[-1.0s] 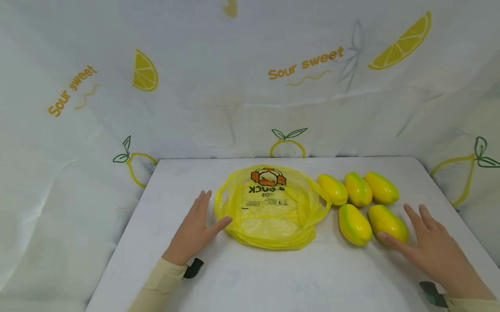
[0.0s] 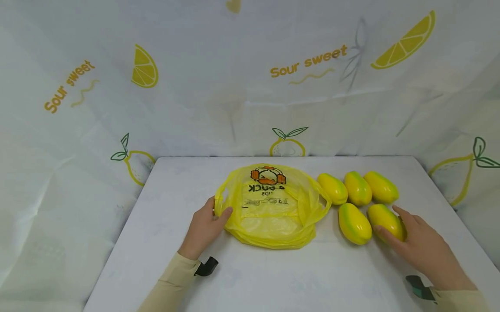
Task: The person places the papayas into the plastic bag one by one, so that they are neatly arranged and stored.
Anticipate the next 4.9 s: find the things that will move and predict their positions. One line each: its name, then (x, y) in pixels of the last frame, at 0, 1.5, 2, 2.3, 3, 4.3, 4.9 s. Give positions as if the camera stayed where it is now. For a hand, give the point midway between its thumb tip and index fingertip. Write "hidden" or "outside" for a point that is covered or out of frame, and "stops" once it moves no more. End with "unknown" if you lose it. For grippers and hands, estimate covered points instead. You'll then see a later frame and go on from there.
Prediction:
yellow papaya: (387, 223) (316, 185) (272, 183) (259, 184) (251, 185) (255, 187) (255, 187)
right hand: (396, 221) (322, 186) (280, 181) (265, 182) (257, 184) (398, 170) (394, 180)

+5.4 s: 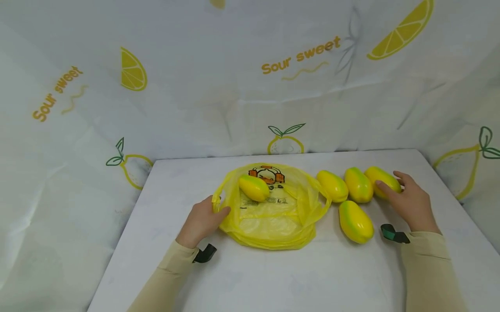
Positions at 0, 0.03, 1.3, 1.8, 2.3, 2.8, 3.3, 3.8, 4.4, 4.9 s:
yellow papaya: (383, 183) (383, 183) (388, 182) (392, 177) (375, 170) (317, 181) (264, 196) (247, 208) (241, 207) (241, 208)
right hand: (398, 177) (398, 177) (404, 178) (407, 172) (387, 167) (324, 179) (273, 195) (254, 207) (249, 208) (248, 210)

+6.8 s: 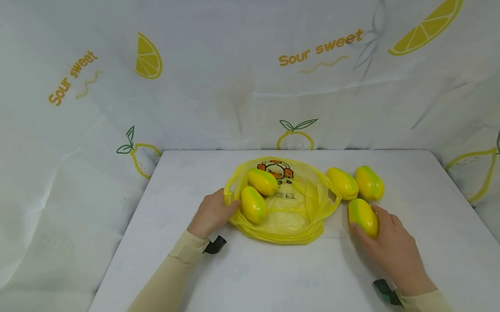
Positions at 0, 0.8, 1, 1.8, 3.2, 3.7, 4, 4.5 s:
yellow papaya: (363, 218) (365, 214) (362, 209) (320, 183) (282, 178) (282, 179) (285, 183) (288, 181)
right hand: (372, 217) (372, 213) (367, 208) (327, 182) (290, 176) (291, 178) (301, 180) (348, 172)

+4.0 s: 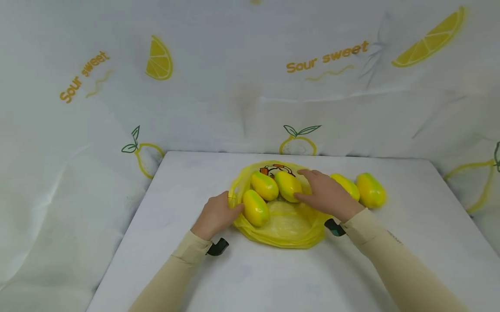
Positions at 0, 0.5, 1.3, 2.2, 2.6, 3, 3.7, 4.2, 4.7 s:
yellow papaya: (370, 190) (370, 190) (370, 190) (372, 189) (378, 184) (368, 179) (310, 194) (291, 205) (284, 213)
right hand: (303, 184) (351, 178) (378, 179) (379, 184) (386, 179) (375, 174) (315, 191) (295, 205) (287, 212)

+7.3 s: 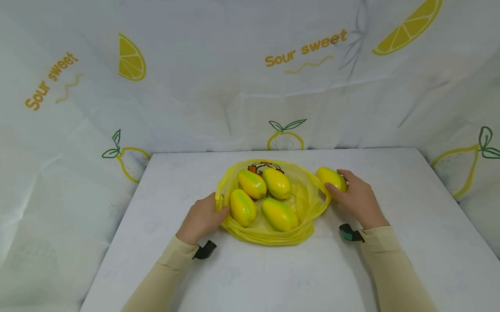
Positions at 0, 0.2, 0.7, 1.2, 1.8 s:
yellow papaya: (331, 181) (331, 182) (334, 180) (333, 174) (312, 180)
right hand: (338, 178) (339, 179) (341, 177) (340, 172) (319, 179)

